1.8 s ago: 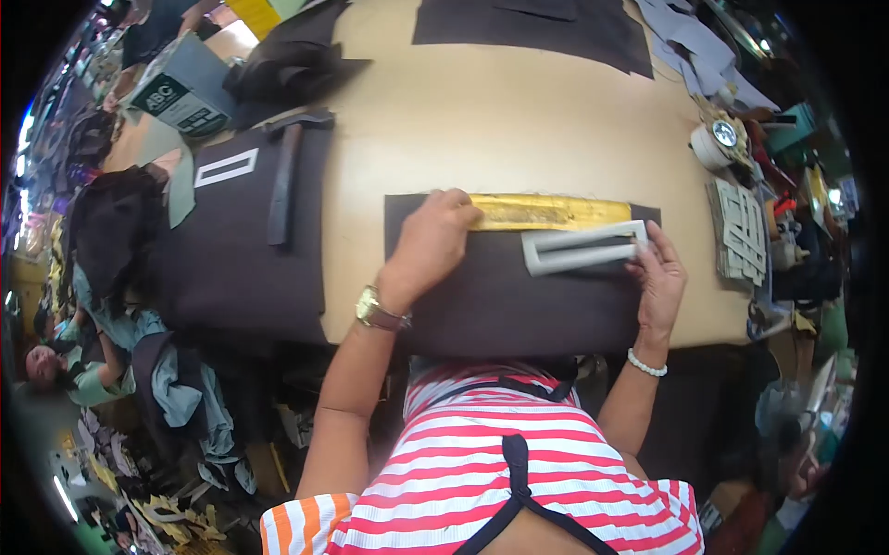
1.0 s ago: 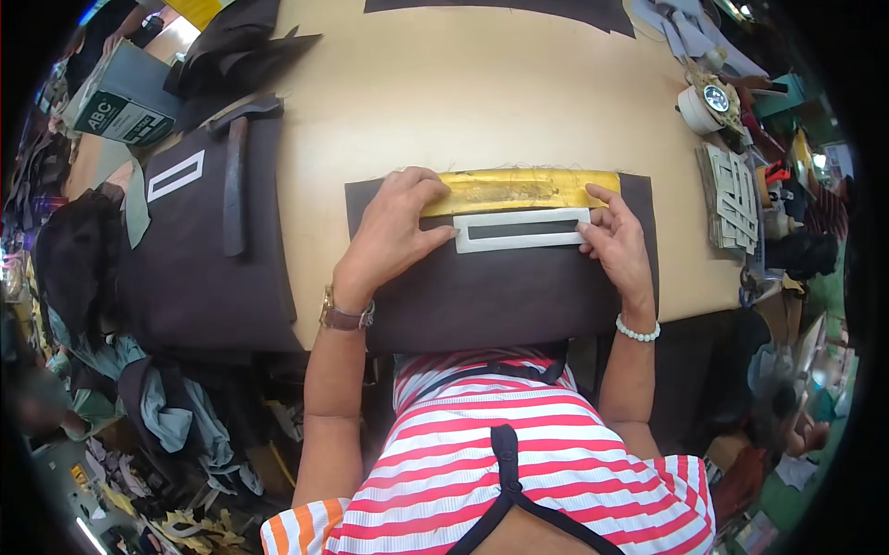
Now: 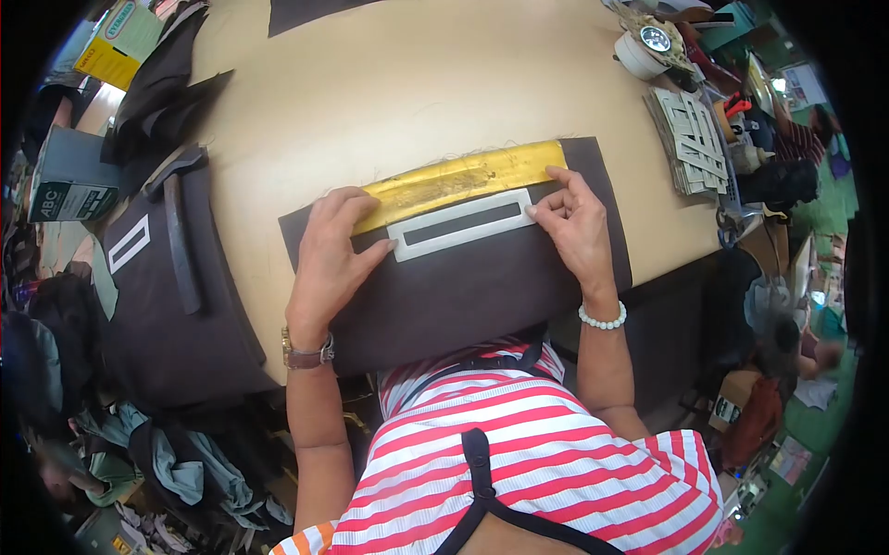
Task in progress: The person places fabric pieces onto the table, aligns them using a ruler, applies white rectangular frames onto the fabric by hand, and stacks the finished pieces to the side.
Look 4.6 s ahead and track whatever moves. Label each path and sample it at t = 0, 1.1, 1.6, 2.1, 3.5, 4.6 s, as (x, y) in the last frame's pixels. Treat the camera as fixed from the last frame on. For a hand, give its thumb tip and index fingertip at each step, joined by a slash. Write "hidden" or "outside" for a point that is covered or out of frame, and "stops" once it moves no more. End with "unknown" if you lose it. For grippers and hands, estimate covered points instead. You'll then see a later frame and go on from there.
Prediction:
white rectangular frame: (461, 225) (465, 224) (463, 226) (465, 227) (467, 243) (122, 298)
dark brown fabric piece: (468, 272) (468, 272) (468, 272) (468, 272) (463, 281) (176, 369)
left hand: (385, 242)/(372, 205) (378, 276)/(401, 242) (365, 278)/(399, 245) (369, 282)/(408, 250) (332, 310)/(323, 309) (101, 343)/(93, 323)
right hand: (533, 208)/(547, 174) (393, 285)/(389, 239) (486, 243)/(509, 190) (414, 294)/(423, 246) (598, 219)/(616, 200) (201, 253)/(182, 227)

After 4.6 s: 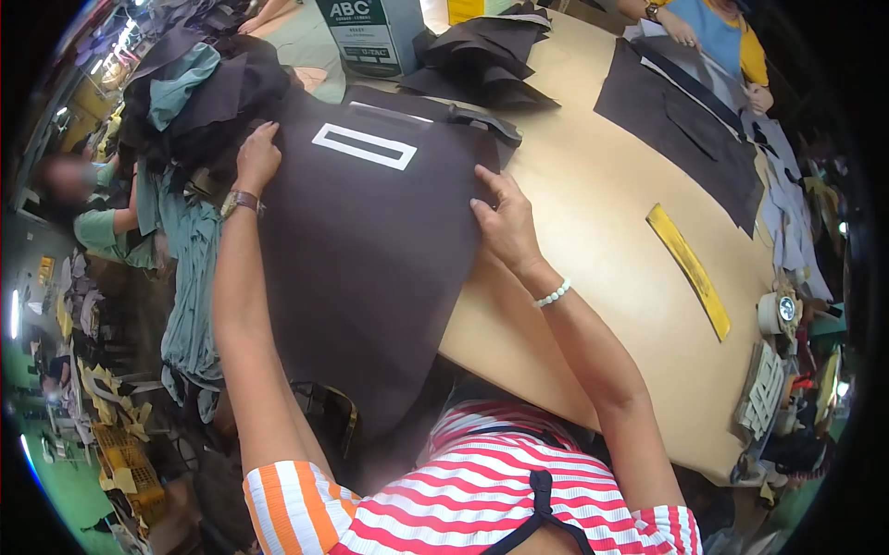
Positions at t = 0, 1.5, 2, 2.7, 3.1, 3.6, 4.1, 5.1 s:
white rectangular frame: (364, 146) (386, 120) (395, 120) stops
dark brown fabric piece: (364, 243) (381, 215) (399, 213) stops
hammer: (497, 130) (461, 160) (498, 169) (473, 174) stops
dark brown fabric piece: hidden hidden hidden hidden hidden (633, 538) (723, 481) (645, 341)
left hand: (267, 145)/(275, 124) (415, 118)/(379, 97) (428, 116)/(385, 97) (406, 112)/(374, 93) (381, 115)/(379, 96) (465, 160)/(444, 119) (663, 450)/(685, 401) (614, 306)/(612, 294)
right hand: (477, 200)/(479, 168) (457, 140)/(506, 105) (503, 130)/(532, 102) (520, 284)/(535, 248) (681, 473)/(684, 476) (666, 476)/(668, 473) (744, 477)/(748, 466) (694, 341)/(699, 345)

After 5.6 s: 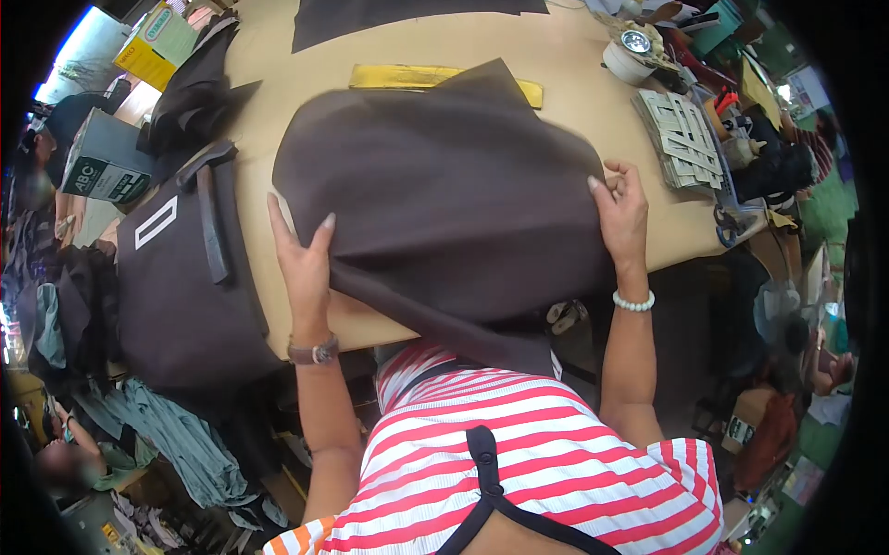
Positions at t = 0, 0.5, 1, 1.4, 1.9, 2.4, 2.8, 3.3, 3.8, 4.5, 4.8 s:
yellow ruler strip: (433, 78) (433, 78) (433, 78) (433, 78) (436, 78) (427, 87) (422, 88) (388, 186) (426, 211) (438, 177) (436, 173)
dark brown fabric piece: (451, 215) (457, 243) (468, 237) (457, 238) (452, 251) stops
left hand: (329, 218)/(276, 190) (338, 305)/(322, 276) (457, 336)/(477, 268) (444, 316)/(468, 275) (480, 332)/(455, 261) unknown
right hand: (597, 180)/(606, 169) (617, 275)/(634, 250) (505, 333)/(524, 285) (508, 276)/(516, 233) (430, 77)/(449, 62) (420, 87)/(445, 73) (413, 85)/(444, 75) (424, 127)/(449, 134) (623, 155)/(636, 145) (550, 196)/(548, 176) (540, 199)/(545, 173)

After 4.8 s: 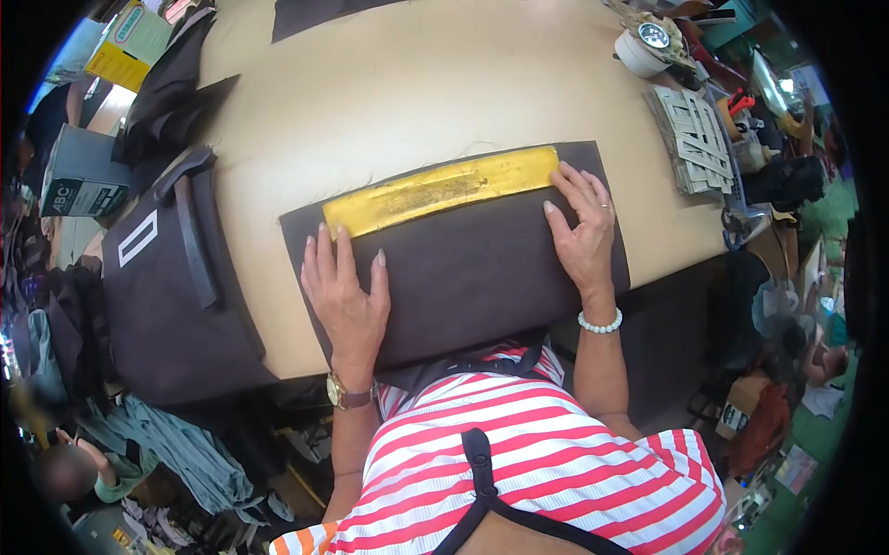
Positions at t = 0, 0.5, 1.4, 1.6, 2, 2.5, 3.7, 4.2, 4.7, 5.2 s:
white rectangular frame: hidden hidden hidden hidden hidden hidden (512, 184) (456, 226) stops
left hand: (374, 258)/(341, 226) (374, 259)/(340, 226) (377, 260)/(347, 226) (378, 259)/(349, 227) (373, 260)/(348, 228) (378, 250)/(354, 218) (362, 210)/(370, 203) (380, 242)/(368, 204) stops
right hand: (550, 207)/(556, 178) (550, 207)/(554, 174) (549, 205)/(559, 174) (549, 206)/(560, 175) (550, 206)/(557, 171) (545, 190)/(556, 172) (591, 184)/(585, 163) (519, 203)/(517, 189) (528, 210)/(537, 184) (526, 229)/(537, 200)

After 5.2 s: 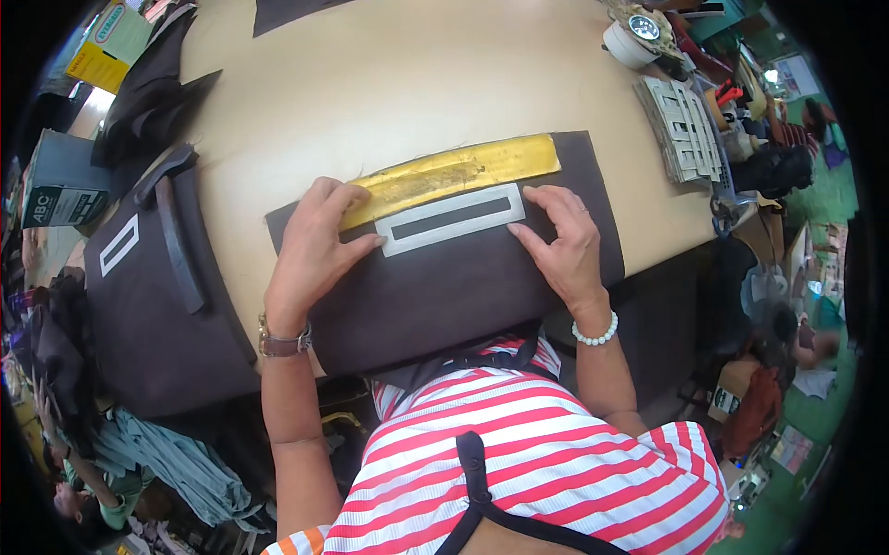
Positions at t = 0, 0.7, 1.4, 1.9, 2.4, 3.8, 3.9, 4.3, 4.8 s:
yellow ruler strip: (442, 173) (442, 173) (442, 173) (442, 173) (434, 169) (494, 55) stops
dark brown fabric piece: (456, 268) (456, 268) (456, 268) (456, 268) (456, 268) (190, 428) (161, 407) (160, 322) (143, 327)
white rectangular frame: (450, 219) (449, 220) (452, 217) (455, 215) (448, 218) (132, 398) (94, 352) (119, 245) (116, 248)
left hand: (375, 238)/(363, 197) (373, 241)/(375, 208) (364, 274)/(392, 242) (362, 276)/(397, 241) (368, 298)/(374, 262) (109, 448)/(92, 435) (75, 410)/(59, 392) (86, 297)/(79, 278) (107, 253)/(88, 259)
right hand: (522, 219)/(533, 190) (524, 220)/(527, 202) (445, 275)/(482, 189) (403, 295)/(422, 231) (486, 179)/(486, 152) (207, 340)/(172, 340) (183, 300)/(148, 283) (186, 236)/(167, 197) (175, 231)/(168, 192)

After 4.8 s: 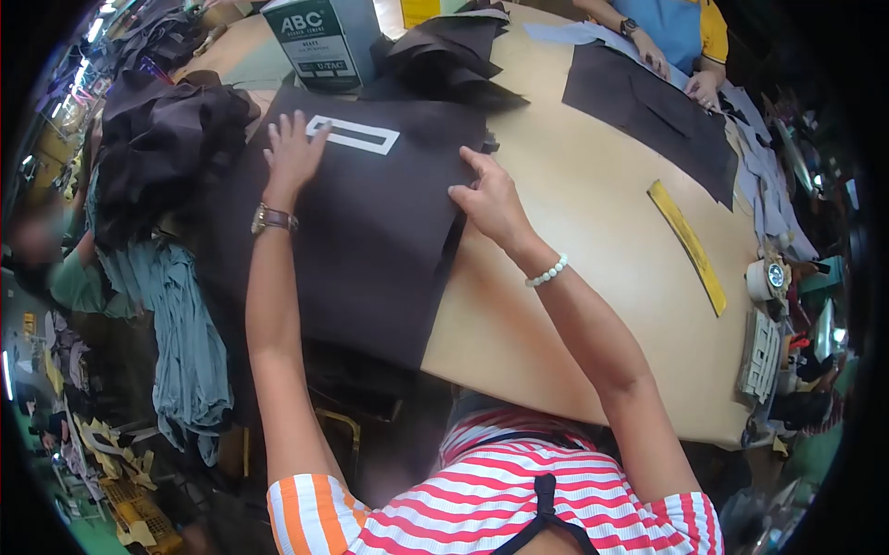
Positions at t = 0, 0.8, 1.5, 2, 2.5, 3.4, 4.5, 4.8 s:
hammer: (488, 144) (508, 178) (449, 177) stops
dark brown fabric piece: (354, 222) (385, 241) stops
dark brown fabric piece: hidden hidden hidden (667, 518) (662, 505) (752, 443) (639, 362) (630, 361)
left hand: (329, 128)/(296, 110) (361, 141)/(317, 124) (350, 137)/(315, 121) (445, 189)/(407, 144) (580, 333)/(574, 288) (644, 403)/(647, 330) (624, 392)/(637, 343) (608, 410)/(621, 362)
right hand: (458, 187)/(463, 153) (509, 149)/(526, 124) (441, 248)/(464, 206) (682, 450)/(693, 451) (670, 436)/(674, 434) (760, 365)/(752, 356) (645, 420)/(674, 403) (682, 358)/(700, 342)

